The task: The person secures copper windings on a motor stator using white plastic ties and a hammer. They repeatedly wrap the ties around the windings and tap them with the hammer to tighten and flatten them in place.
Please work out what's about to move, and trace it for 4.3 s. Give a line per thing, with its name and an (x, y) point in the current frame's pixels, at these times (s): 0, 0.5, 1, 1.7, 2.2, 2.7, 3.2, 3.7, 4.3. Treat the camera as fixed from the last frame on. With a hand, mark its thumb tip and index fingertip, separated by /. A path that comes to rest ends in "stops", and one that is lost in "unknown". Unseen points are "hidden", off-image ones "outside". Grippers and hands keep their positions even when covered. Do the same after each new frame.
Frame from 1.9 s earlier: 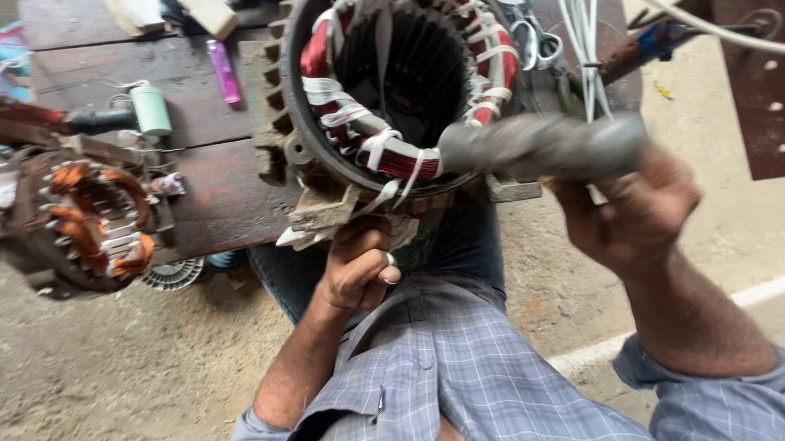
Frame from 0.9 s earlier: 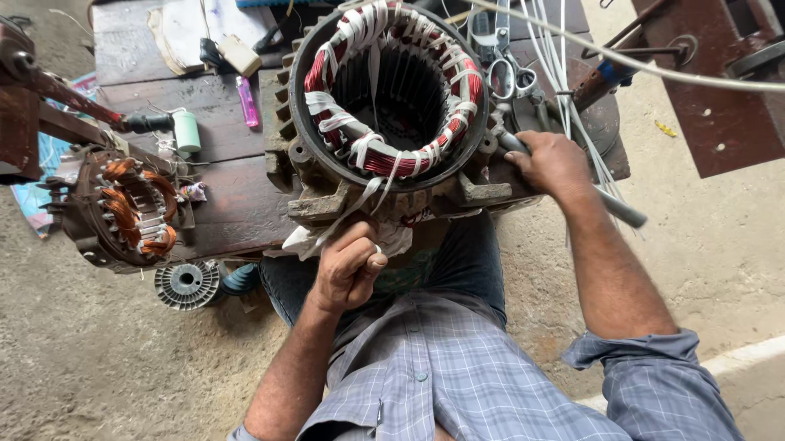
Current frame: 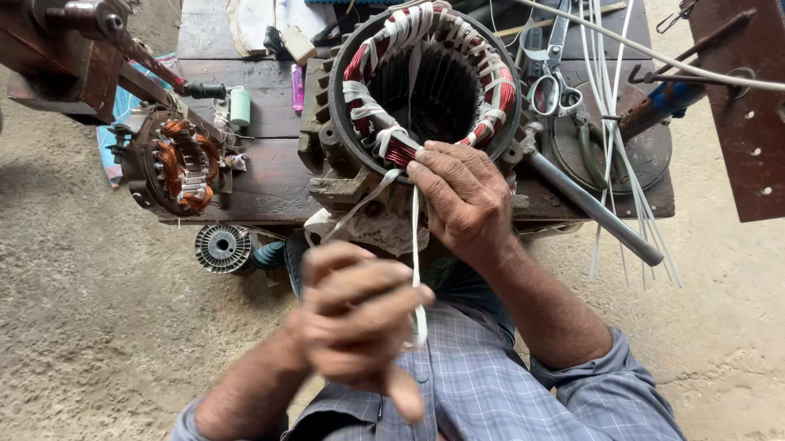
white binding tie strip: (415, 245) (373, 242) (377, 225) (384, 194) (236, 191) (311, 192) (393, 188) (332, 188) (344, 186)
left hand: (424, 369)/(394, 312) (395, 118)/(376, 126) (355, 71)/(362, 89) (414, 100)/(388, 128) (30, 190)/(100, 202) (140, 245)/(134, 246) (378, 135)/(368, 134) (221, 288)/(244, 279) (286, 200)/(301, 205)
right hand: (417, 181)/(413, 168) (419, 178)/(415, 165) (417, 181)/(413, 170) (421, 179)/(417, 166) (418, 183)/(415, 170) (433, 164)/(427, 152) (425, 159)/(421, 150) (412, 167)/(421, 154) (371, 193)/(416, 129)

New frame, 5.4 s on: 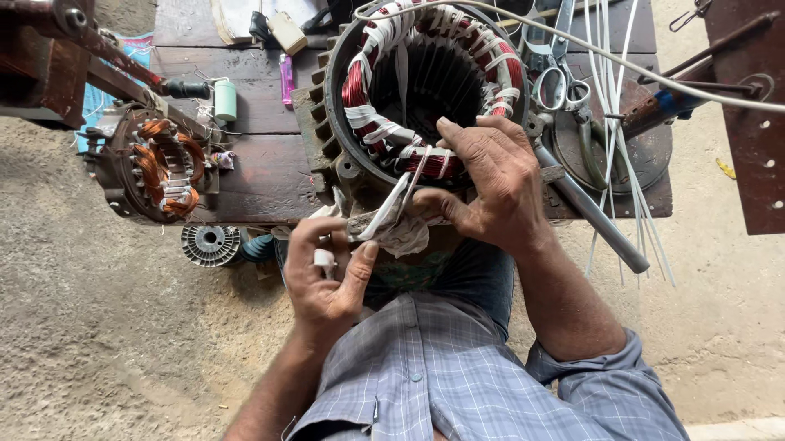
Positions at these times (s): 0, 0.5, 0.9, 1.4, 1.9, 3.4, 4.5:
ball-peen hammer with metal handle: (586, 206) (586, 206) (586, 206) (586, 206) (586, 206) (588, 222) (542, 251)
white binding tie strip: (386, 208) (388, 204) (391, 202) (382, 201) (431, 174) (401, 206) (402, 207)
large motor stator with red windings: (426, 96) (409, 101) (423, 106) stops
left hand: (374, 248)/(349, 223) (402, 246)/(381, 222) (397, 259)/(381, 234) (397, 245)/(368, 198) (434, 245)/(426, 243) (477, 265)/(440, 268) (474, 271)/(444, 268)
right hand: (417, 199)/(444, 127) outside unknown

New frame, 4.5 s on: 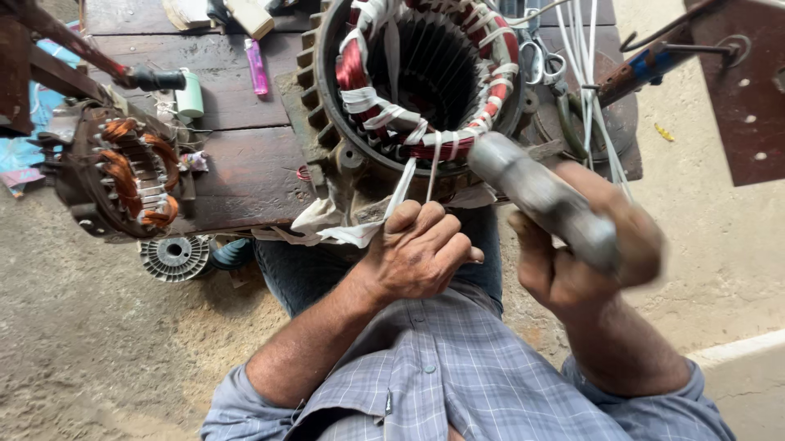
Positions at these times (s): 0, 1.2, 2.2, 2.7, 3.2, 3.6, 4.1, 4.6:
ball-peen hammer with metal handle: (570, 220) (606, 162) (548, 200) (583, 98) (573, 134) (561, 125) (595, 147) (604, 92)
left hand: (483, 250)/(451, 250) (478, 256)/(445, 256) (478, 259)/(445, 259) (479, 259)/(446, 259) (477, 263)/(446, 260) (477, 266)/(446, 263) stops
right hand: (502, 204)/(538, 173) (500, 155)/(507, 69) (487, 201)/(535, 173) (501, 137)/(516, 32) (491, 33)/(513, 65) (456, 37)/(476, 27) (501, 71)/(521, 51) (476, 77)/(506, 49)

